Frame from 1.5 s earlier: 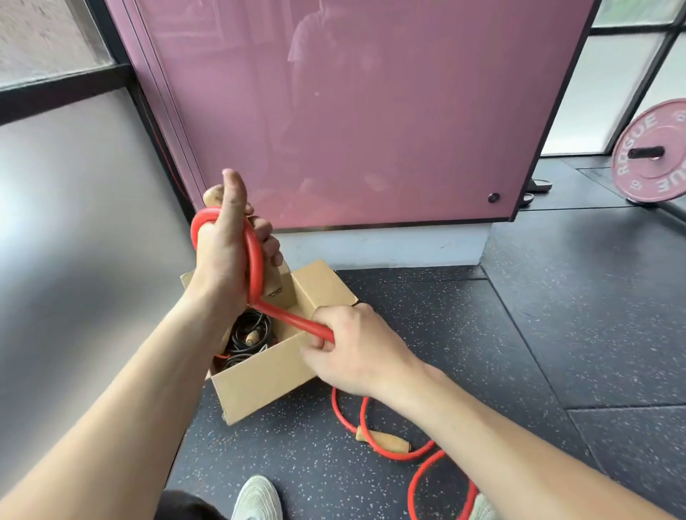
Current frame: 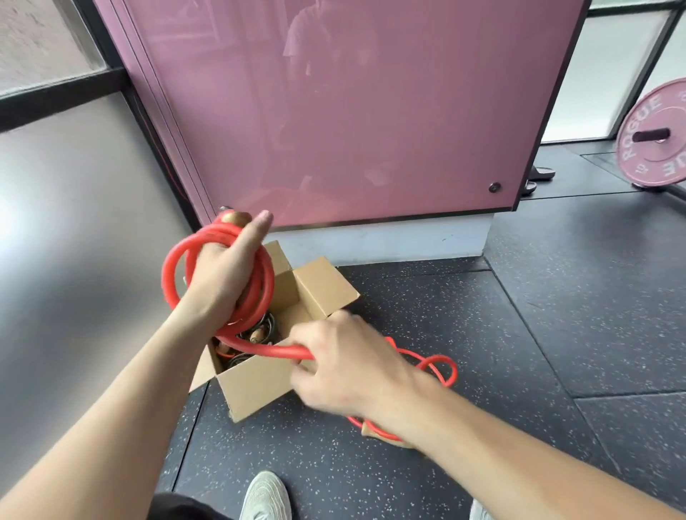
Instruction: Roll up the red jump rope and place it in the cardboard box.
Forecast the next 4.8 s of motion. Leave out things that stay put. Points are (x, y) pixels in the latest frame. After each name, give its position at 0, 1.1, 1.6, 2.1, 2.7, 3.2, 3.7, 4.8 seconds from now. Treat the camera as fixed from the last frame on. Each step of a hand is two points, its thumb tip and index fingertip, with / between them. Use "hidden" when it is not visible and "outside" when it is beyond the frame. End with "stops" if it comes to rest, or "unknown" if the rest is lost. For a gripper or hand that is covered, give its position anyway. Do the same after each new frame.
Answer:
red jump rope with wooden handles: (244, 302) (240, 302) (350, 377) (256, 276) (304, 353) (333, 337) (261, 288) hidden
left hand: (272, 213)/(261, 246) (274, 240)/(254, 243) (407, 352)/(405, 355) (207, 175)/(235, 233) (344, 285)/(341, 343) (334, 259)/(390, 288) (236, 200)/(253, 248) unknown
right hand: (304, 354)/(303, 349) (303, 355)/(304, 349) (389, 279)/(402, 280) (266, 392)/(281, 369) (360, 305)/(369, 302) (358, 297)/(373, 320) (272, 436)/(291, 404) unknown

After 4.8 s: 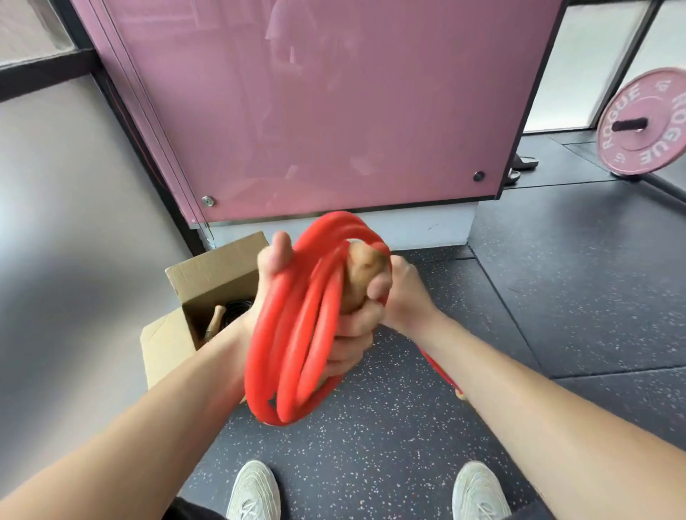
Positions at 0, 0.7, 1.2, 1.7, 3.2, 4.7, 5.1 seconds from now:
red jump rope with wooden handles: hidden (252, 304) (277, 365) (298, 363) (332, 319) (345, 302) (347, 288)

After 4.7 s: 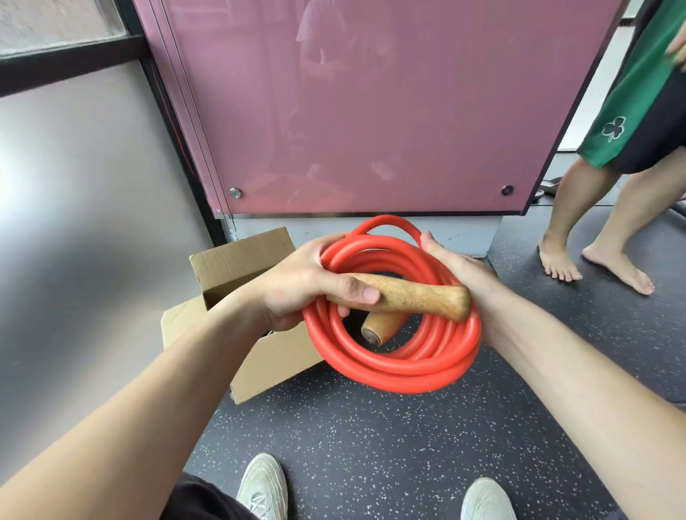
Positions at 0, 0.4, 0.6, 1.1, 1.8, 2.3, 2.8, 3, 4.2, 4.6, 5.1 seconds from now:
red jump rope with wooden handles: (394, 306) (399, 292) (398, 287) (399, 260) (335, 234) (351, 245) (380, 261) (361, 240) (295, 267) (318, 257) (358, 264)
left hand: (373, 298)/(388, 268) (373, 277)/(384, 255) (371, 286)/(381, 256) (389, 250)/(370, 220) (348, 225)/(307, 207) (345, 237)/(333, 228) (381, 262)/(375, 247) (337, 230)/(347, 225) (284, 251)/(280, 252) (314, 241)/(303, 239) (334, 235)/(339, 242)
right hand: (420, 235)/(408, 263) (412, 252)/(380, 258) unknown

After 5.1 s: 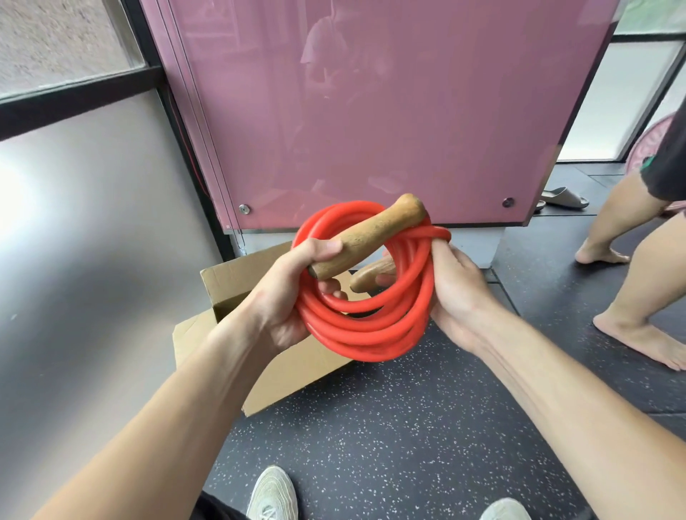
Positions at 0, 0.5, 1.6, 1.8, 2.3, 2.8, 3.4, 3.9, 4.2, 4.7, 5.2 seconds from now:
red jump rope with wooden handles: (367, 277) (354, 279) (362, 266) (369, 263) (351, 276) (350, 286) (362, 294) (367, 290) (368, 305) (378, 278) (394, 273)
left hand: (346, 251)/(350, 257) (325, 250)/(340, 246) (349, 261)/(327, 220) (358, 264)/(333, 226) (333, 260)/(329, 237) (340, 274)/(327, 234) (334, 313)/(350, 279) (336, 309)/(345, 294) (337, 316)/(355, 303) (361, 301)/(353, 269) (370, 290)/(368, 263)
right hand: (426, 232)/(397, 250) (409, 230)/(384, 259) (388, 251)/(416, 227) (389, 244)/(428, 223) (378, 254)/(397, 260) (385, 287)/(379, 269) (394, 274)/(395, 268) (397, 265)/(384, 269) (400, 275)/(403, 287) (398, 244)/(377, 240) (431, 252)/(410, 230)

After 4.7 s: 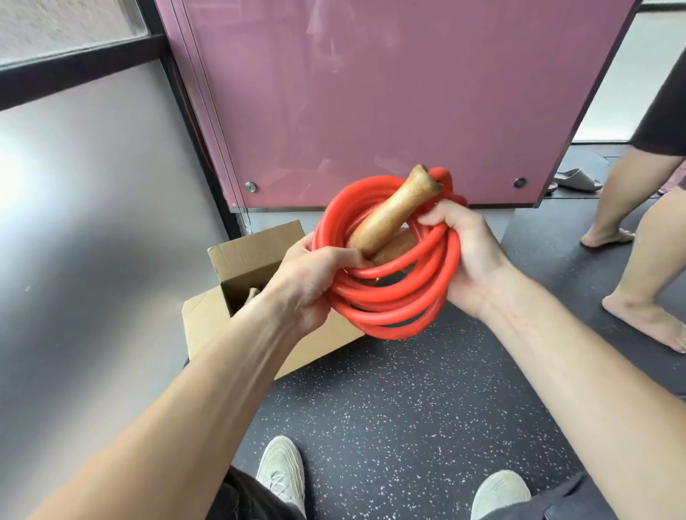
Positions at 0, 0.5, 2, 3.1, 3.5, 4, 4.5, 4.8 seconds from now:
red jump rope with wooden handles: (388, 252) (405, 246) (417, 226) (394, 233) (391, 246) (390, 247) (390, 257) (377, 256)
left hand: (371, 274)/(363, 244) (381, 263)/(379, 237) (398, 271)/(394, 243) (367, 233)/(337, 193) (380, 254)/(369, 195) (357, 240)/(367, 217) (355, 237)/(363, 227) (351, 230)/(364, 233)
right hand: (410, 217)/(388, 214) (444, 224)/(422, 204) (457, 208)/(422, 196) (410, 223)/(399, 210) (409, 212)/(404, 218) (425, 212)/(391, 210) (419, 212)/(387, 216) (416, 215)/(376, 215)

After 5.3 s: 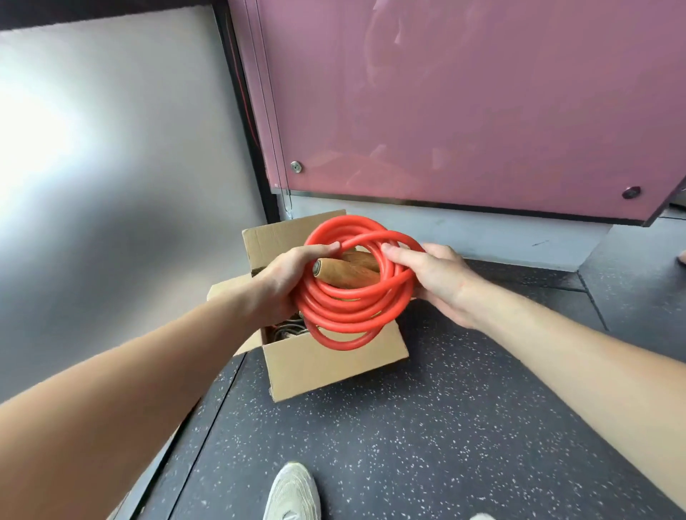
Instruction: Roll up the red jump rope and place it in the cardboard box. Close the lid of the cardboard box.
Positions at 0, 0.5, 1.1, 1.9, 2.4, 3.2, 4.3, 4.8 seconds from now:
red jump rope with wooden handles: (356, 279) (341, 284) (350, 312) (348, 306) (348, 306) (348, 306) (348, 306) hidden
cardboard box: (322, 311) (322, 311) (322, 311) (322, 311) (317, 303) (351, 343) (351, 344) (351, 337)
left hand: (341, 248)/(348, 265) (328, 277)/(339, 281) (340, 304)/(319, 302) (335, 301)/(316, 316) (324, 345)/(311, 331) (341, 387)/(329, 381) (280, 425)/(306, 391) (304, 361)/(279, 330)
right hand: (374, 247)/(374, 257) (348, 263)/(348, 259) (351, 292)/(343, 290) (378, 292)/(363, 291) (373, 325)/(362, 308) (397, 384)/(394, 375) (444, 396)/(400, 359) (403, 349)/(406, 311)

